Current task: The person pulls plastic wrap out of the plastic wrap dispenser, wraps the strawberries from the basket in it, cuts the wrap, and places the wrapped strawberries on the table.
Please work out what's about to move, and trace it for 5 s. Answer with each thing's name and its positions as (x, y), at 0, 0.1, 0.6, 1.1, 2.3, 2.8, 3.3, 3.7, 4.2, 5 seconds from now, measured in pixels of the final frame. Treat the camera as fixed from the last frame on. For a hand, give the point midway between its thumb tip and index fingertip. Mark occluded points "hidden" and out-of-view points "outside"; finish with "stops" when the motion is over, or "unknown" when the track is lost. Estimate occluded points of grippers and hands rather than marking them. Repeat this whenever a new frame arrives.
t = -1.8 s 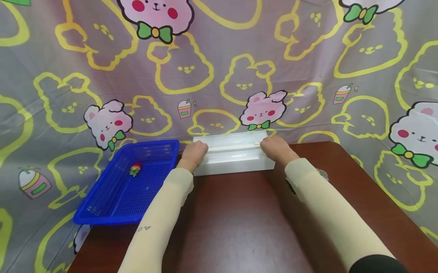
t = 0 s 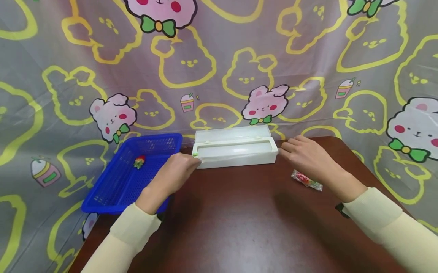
clear plastic wrap sheet: (237, 154) (238, 155) (239, 164) (241, 175) (239, 187) (240, 191) (240, 190) (241, 192) (241, 193) (242, 188)
left hand: (199, 167) (198, 170) (196, 182) (193, 196) (207, 224) (206, 230) (205, 231) (206, 226) (229, 186) (230, 182)
right hand: (286, 155) (287, 156) (294, 170) (298, 186) (285, 216) (284, 227) (287, 229) (289, 220) (256, 184) (256, 180)

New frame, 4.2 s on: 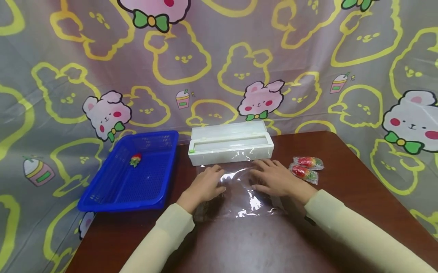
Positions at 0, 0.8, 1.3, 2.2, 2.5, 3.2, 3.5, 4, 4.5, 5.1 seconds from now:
red strawberry: (136, 159) (136, 159) (136, 159) (136, 159) (136, 159) hidden hidden hidden (150, 143) (213, 154)
left hand: (226, 182) (227, 178) (226, 178) (226, 159) (211, 144) (142, 147) (140, 157) (140, 163) (151, 144) (214, 157)
right hand: (252, 179) (253, 176) (253, 175) (256, 149) (256, 148) (256, 147) (256, 148) (256, 148) (256, 149) (247, 152)

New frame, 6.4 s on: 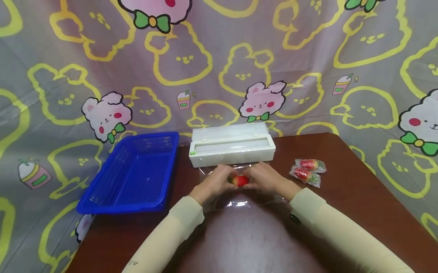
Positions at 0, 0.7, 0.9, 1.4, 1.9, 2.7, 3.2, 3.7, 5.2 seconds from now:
clear plastic wrap sheet: (240, 188) (240, 188) (240, 188) (240, 185) (240, 184) (240, 180) stops
left hand: (238, 184) (235, 183) (224, 189) (203, 208) (203, 204) (200, 192) (201, 185) (201, 184) (220, 184)
right hand: (244, 185) (249, 184) (263, 188) (283, 199) (283, 197) (284, 189) (282, 181) (280, 180) (263, 180)

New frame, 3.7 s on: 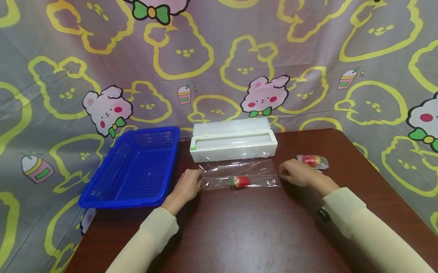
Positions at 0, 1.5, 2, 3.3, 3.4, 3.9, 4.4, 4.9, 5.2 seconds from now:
left hand: (201, 180) (221, 180) (219, 182) (213, 185) (211, 186) (199, 190) (205, 193) (204, 187) (206, 187)
right hand: (282, 177) (264, 177) (255, 182) (266, 183) (269, 182) (282, 182) (277, 186) (277, 181) (273, 181)

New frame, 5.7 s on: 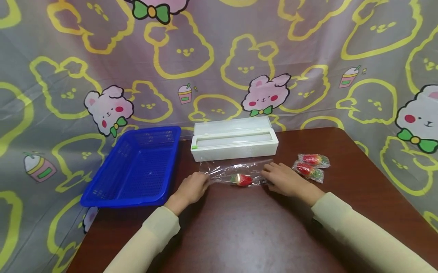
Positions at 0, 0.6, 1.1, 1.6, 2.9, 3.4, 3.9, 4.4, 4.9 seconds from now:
red strawberry: (243, 180) (243, 180) (243, 180) (242, 181) (243, 167) stops
left hand: (208, 184) (205, 187) (205, 188) (205, 183) (204, 170) (202, 172) (200, 170) (221, 165) (224, 168)
right hand: (266, 182) (277, 182) (279, 182) (279, 179) (272, 164) (273, 167) (275, 166) (254, 165) (253, 168)

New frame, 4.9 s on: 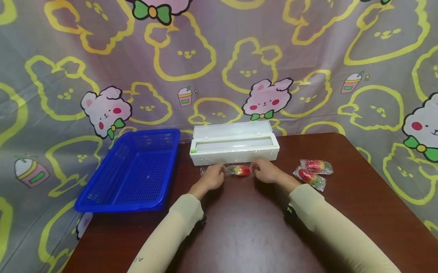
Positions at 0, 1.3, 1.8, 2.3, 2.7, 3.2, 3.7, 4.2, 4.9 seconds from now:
clear plastic wrap sheet: (239, 171) (238, 172) (240, 172) (233, 172) (215, 172) (215, 171) (213, 172) (235, 172) (235, 172)
left hand: (224, 172) (200, 174) (201, 164) (201, 164) (201, 164) (200, 165) stops
right hand: (254, 172) (272, 169) (268, 163) (228, 149) (193, 153) (196, 155) (198, 155) (228, 152) (276, 152)

